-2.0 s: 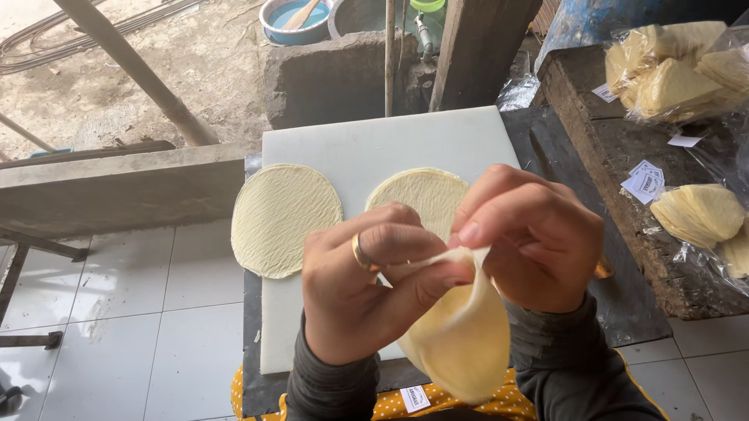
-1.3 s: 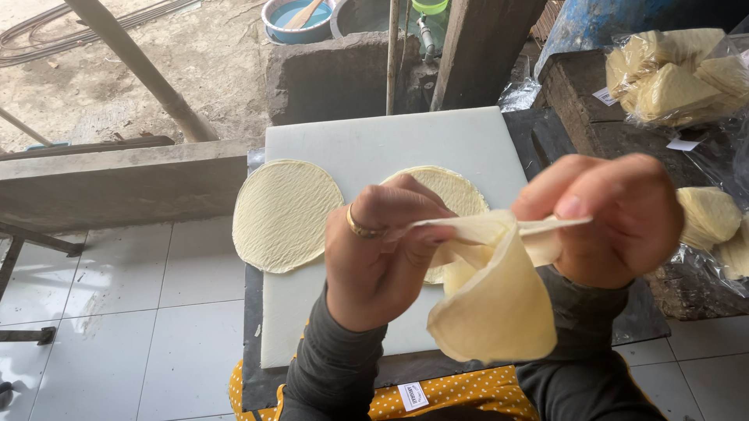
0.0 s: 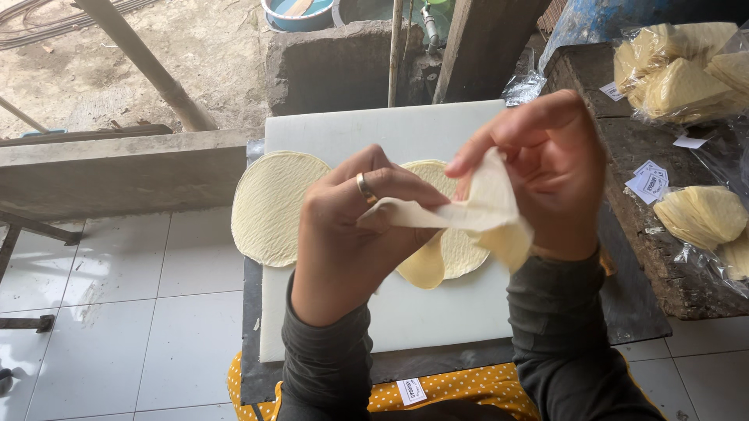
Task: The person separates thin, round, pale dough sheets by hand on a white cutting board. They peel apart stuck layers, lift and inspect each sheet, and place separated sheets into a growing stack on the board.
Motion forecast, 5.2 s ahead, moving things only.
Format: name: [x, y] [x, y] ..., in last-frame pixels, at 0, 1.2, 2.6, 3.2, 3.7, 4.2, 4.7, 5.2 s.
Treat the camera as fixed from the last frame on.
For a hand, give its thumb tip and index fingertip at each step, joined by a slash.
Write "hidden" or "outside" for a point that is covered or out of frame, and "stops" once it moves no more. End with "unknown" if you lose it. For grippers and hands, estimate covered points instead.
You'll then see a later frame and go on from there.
thin round dough sheet: [494, 216] [497, 197] [475, 203] [472, 238] [500, 205] [603, 178] [488, 226] [454, 290]
thin round dough sheet: [431, 234] [434, 221] [426, 210] [431, 243] [396, 226] [254, 204] [314, 229] [303, 227]
left hand: [450, 224]/[442, 195] [400, 173]/[384, 139] [419, 157]/[389, 147] [408, 227]/[410, 196] [371, 199]/[343, 172] [206, 159]/[205, 158] [353, 199]/[312, 179] [407, 269]/[409, 243]
right hand: [486, 177]/[505, 151] [510, 171]/[516, 151] [505, 179]/[485, 141] [490, 214]/[499, 180] [540, 173]/[556, 150] [629, 128]/[627, 117] [484, 164]/[473, 165] [482, 290]/[451, 217]

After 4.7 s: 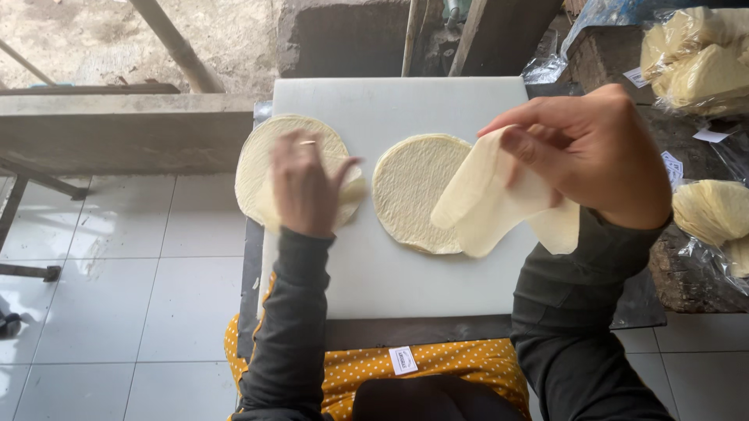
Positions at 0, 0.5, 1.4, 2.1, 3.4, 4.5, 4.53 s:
thin round dough sheet: [501, 196] [454, 274] [488, 245] [492, 223] [443, 188] stops
left hand: [363, 166]/[324, 142] [414, 235]/[418, 210] [448, 207]/[453, 190] [438, 168]/[435, 160] [395, 205]/[393, 198] [408, 198]/[402, 191] [412, 198]/[408, 186]
right hand: [504, 132]/[492, 134] [488, 261]/[463, 187] [524, 240]/[520, 177] [538, 186]/[548, 143] [463, 231]/[467, 227] [444, 250]/[451, 247] [446, 246]/[453, 244]

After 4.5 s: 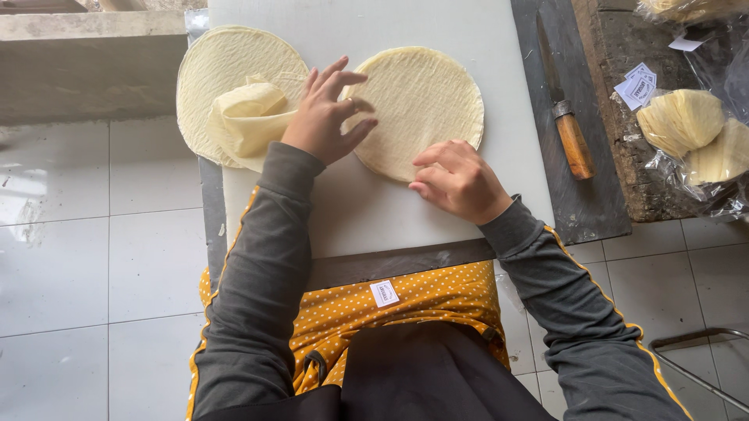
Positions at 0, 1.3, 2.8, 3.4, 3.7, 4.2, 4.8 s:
thin round dough sheet: [414, 112] [415, 84] [415, 84] hidden hidden hidden hidden
thin round dough sheet: [254, 117] [292, 114] [470, 133] [427, 96] [423, 97] stops
left hand: [379, 132]/[373, 117] [293, 98]/[273, 60] [387, 87]/[376, 80] [362, 81]/[355, 66] [363, 88]/[353, 63] [332, 90]/[316, 77] [284, 80]/[284, 81]
right hand: [418, 182]/[425, 179] [319, 94]/[326, 90] [505, 51]/[508, 43] [460, 56]/[465, 29] [459, 61]/[464, 33] [400, 120]/[397, 75] [322, 83]/[328, 64]

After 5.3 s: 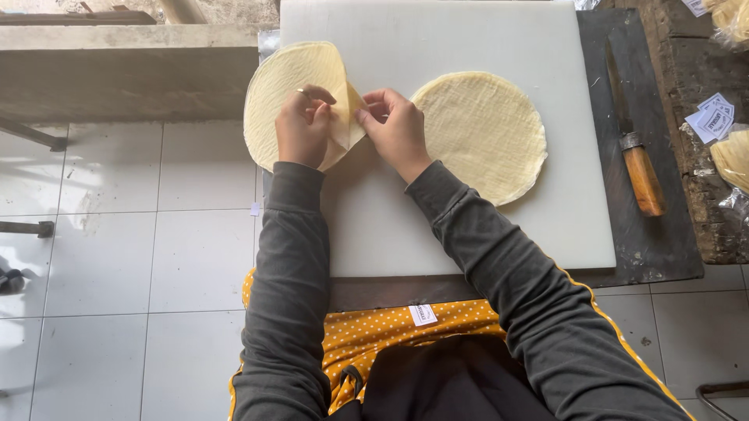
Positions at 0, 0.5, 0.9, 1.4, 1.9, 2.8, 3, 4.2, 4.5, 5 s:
stack of stuck dough sheets: [298, 108] [301, 106] [306, 111] [317, 121] [330, 133] [348, 152] [350, 153] [368, 152] [372, 159] [375, 159]
thin round dough sheet: [298, 94] [302, 89] [298, 94] [303, 101] [318, 110] [328, 124] [333, 125] [329, 146] [335, 150] [336, 149]
left hand: [324, 109]/[330, 100] [320, 104]/[324, 102] [321, 112]/[322, 107] [325, 111]/[320, 104] [326, 122]/[332, 103] [339, 111]/[318, 83] [353, 110]/[339, 86] [327, 97]/[321, 95] [333, 105]/[332, 99] [353, 105]/[343, 99]
right hand: [357, 111]/[365, 101] [358, 116]/[357, 94] [356, 126]/[342, 100] [354, 129]/[344, 103] [355, 127]/[349, 104] [358, 126]/[358, 114] [361, 124]/[355, 107] [371, 109]/[371, 99] [379, 127]/[374, 76] [371, 101]/[373, 110]

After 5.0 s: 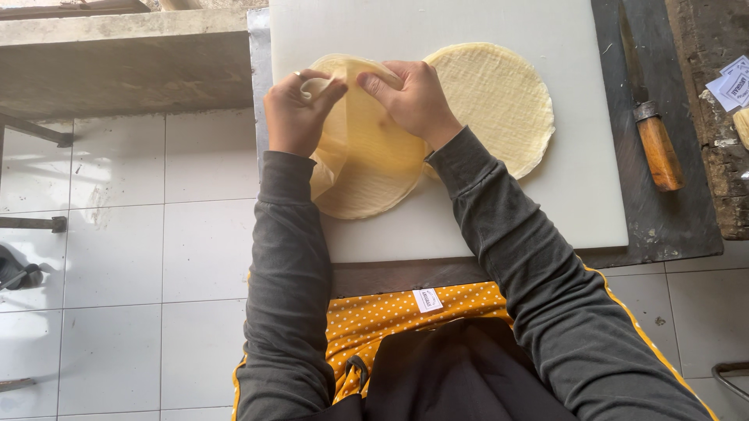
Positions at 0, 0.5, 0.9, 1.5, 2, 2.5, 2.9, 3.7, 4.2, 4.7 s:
stack of stuck dough sheets: [369, 140] [374, 140] [374, 140] [371, 143] [366, 115] [404, 57] [364, 92] [327, 137] stops
thin round dough sheet: [328, 131] [329, 131] [327, 128] [326, 129] [296, 104] [202, 88] [243, 215] [465, 243] [519, 71] [486, 112]
left hand: [343, 84]/[333, 78] [319, 80]/[315, 72] [346, 94]/[327, 86] [340, 83]/[321, 69] [291, 67]/[274, 73] [160, 92]/[156, 97] [241, 188]/[242, 181] [434, 236]/[433, 225] [460, 115]/[456, 115] [427, 159]/[428, 156]
right hand: [361, 79]/[364, 88] [382, 87]/[378, 89] [369, 78]/[373, 84] [364, 92]/[372, 91] [388, 59]/[397, 71] [478, 12]/[475, 1] [401, 25]/[392, 7] [526, 213]/[522, 206] [543, 112]/[553, 112] [520, 166]/[516, 162]

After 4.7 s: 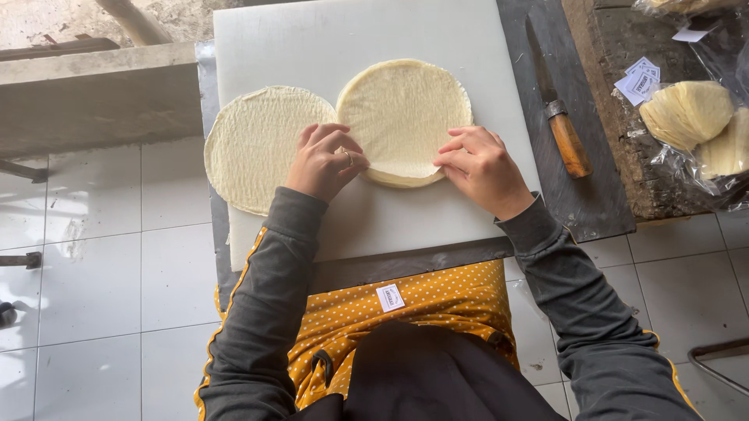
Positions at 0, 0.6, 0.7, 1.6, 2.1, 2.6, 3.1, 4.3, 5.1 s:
stack of stuck dough sheets: [269, 147] [286, 151] [286, 154] [248, 152] [255, 146] [257, 151] [254, 146] [269, 152] [274, 162]
thin round dough sheet: hidden hidden hidden hidden hidden [313, 138] [309, 139] [342, 162] [331, 160]
left hand: [363, 167]/[363, 164] [273, 111]/[240, 99] [273, 116]/[245, 106] [327, 147]/[306, 149] [309, 127]/[296, 129] [299, 130]/[301, 132] [280, 132]/[284, 124] [341, 129]/[319, 119] [299, 111]/[301, 96]
right hand: [447, 167]/[442, 163] [394, 153]/[397, 149] [376, 152]/[379, 148] [322, 129]/[325, 125] [312, 114]/[306, 118] [318, 122]/[312, 123] [322, 131]/[306, 123] [315, 119]/[316, 96] [311, 113]/[320, 111]

